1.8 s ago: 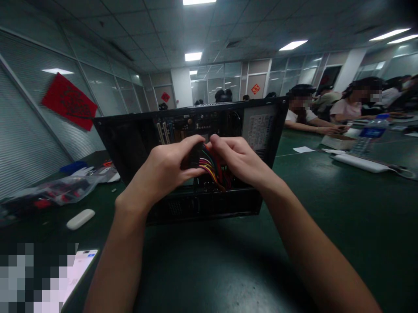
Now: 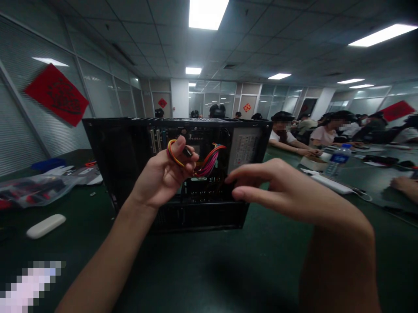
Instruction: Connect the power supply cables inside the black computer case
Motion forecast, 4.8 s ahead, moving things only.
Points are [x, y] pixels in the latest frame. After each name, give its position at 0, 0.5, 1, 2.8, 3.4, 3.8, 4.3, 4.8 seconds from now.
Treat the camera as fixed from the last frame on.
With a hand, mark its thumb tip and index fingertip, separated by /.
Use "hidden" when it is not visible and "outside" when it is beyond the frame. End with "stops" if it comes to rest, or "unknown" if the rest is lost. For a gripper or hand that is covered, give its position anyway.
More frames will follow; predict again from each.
multicolored power cable bundle: [204, 162] [217, 163] [238, 135] [205, 198] [205, 190] [204, 184] [199, 195] [228, 175]
left hand: [187, 136]/[197, 157] [216, 173]/[212, 163] [187, 156]/[183, 158] [203, 193]/[205, 184] [206, 187]/[207, 167] [201, 171]/[199, 134] [201, 175]/[205, 146] [197, 181]/[200, 182]
right hand: [231, 199]/[227, 194] [210, 173]/[202, 174] [241, 133]/[218, 138] unknown

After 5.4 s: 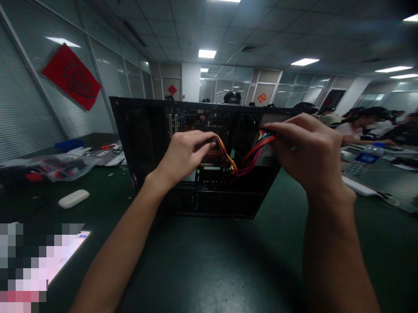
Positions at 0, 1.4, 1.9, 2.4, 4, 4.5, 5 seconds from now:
multicolored power cable bundle: [251, 156] [206, 176] stops
left hand: [213, 145]/[218, 140] [199, 167]/[202, 167] [199, 168]/[202, 165] [199, 169]/[203, 165] [200, 167]/[202, 167] [200, 168]/[203, 167] [203, 165]/[203, 165]
right hand: [269, 136]/[260, 129] [214, 169]/[211, 167] [214, 171]/[210, 169] [214, 173]/[210, 171] [209, 169]/[208, 168] [210, 166]/[209, 166] [211, 165]/[210, 165]

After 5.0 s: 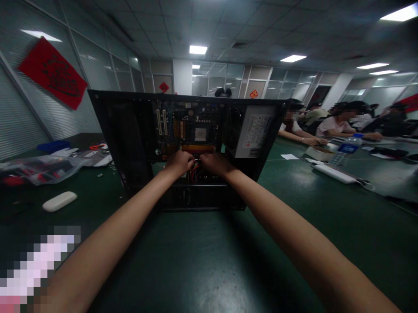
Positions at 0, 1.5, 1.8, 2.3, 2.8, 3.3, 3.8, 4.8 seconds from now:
black computer case: [189, 152] [189, 152] [189, 152] [189, 152] [189, 152] [191, 155] [244, 152] [263, 156]
right hand: [202, 161]/[202, 161] [206, 162]/[203, 162] [206, 162]/[203, 162] [206, 160]/[203, 161] [202, 170]/[201, 172] [218, 191]/[223, 188] [260, 181]/[258, 181] [255, 159]/[257, 160]

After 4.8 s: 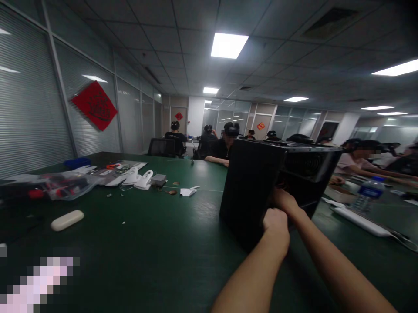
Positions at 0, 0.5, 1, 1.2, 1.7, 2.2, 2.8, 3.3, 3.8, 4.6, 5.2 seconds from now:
black computer case: [274, 193] [276, 193] [277, 191] [276, 191] [273, 189] [256, 188] [191, 193] [189, 191] [188, 190] [189, 193] [189, 193]
multicolored power cable bundle: [207, 203] [207, 203] [207, 203] [207, 203] [207, 203] [207, 203] [207, 203] [207, 203] hidden hidden [204, 213]
right hand: [266, 195]/[269, 195] [268, 195]/[269, 196] [271, 193]/[272, 191] [275, 189]/[272, 191] [286, 192]/[280, 202] [245, 201]/[244, 210] [189, 214]/[193, 223] [184, 221]/[192, 227] [207, 226]/[219, 227] unknown

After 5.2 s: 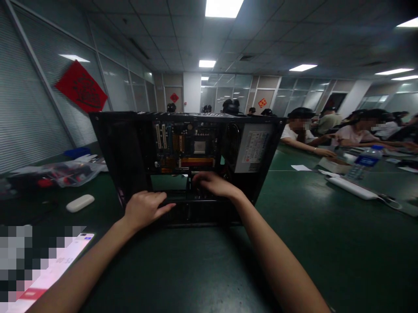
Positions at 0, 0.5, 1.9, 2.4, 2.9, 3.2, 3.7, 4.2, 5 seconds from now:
multicolored power cable bundle: [204, 188] [231, 171] [211, 181] [205, 183] [225, 176] [221, 177] [213, 182] [213, 185] [214, 188]
left hand: [174, 202]/[163, 203] [211, 197]/[212, 193] [184, 185]/[197, 184] [197, 179]/[202, 163] [186, 202]/[192, 196] [195, 183]/[200, 179] [202, 182]/[196, 178] [206, 185]/[211, 151] [202, 192]/[213, 157]
right hand: [202, 182]/[192, 183] [238, 135]/[228, 138] [220, 161]/[212, 149] [208, 167]/[201, 158] [236, 151]/[236, 140] [232, 154]/[232, 145] [218, 159]/[211, 156] [215, 164]/[204, 159] [212, 170]/[204, 166]

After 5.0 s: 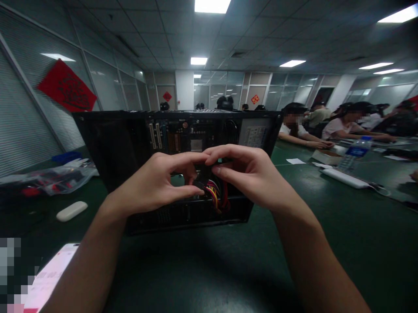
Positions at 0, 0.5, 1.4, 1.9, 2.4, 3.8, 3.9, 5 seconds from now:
multicolored power cable bundle: [216, 190] [218, 194] [200, 188] [214, 193] [289, 161] [294, 153] [297, 152] [238, 185]
thin yellow and black power cable: hidden hidden hidden hidden [217, 180] [197, 156] [194, 156] [201, 177]
left hand: [202, 194]/[211, 157] [208, 197]/[212, 169] [189, 189]/[195, 166] [198, 182]/[201, 162] [216, 197]/[215, 186] [184, 156]/[188, 144] [180, 154]/[184, 143] [201, 166]/[197, 175]
right hand: [212, 170]/[203, 166] [212, 176]/[200, 171] [202, 177]/[187, 173] [201, 176]/[195, 169] [280, 120]/[274, 115] [288, 112]/[282, 106] [290, 112]/[286, 105] [217, 168]/[215, 165]

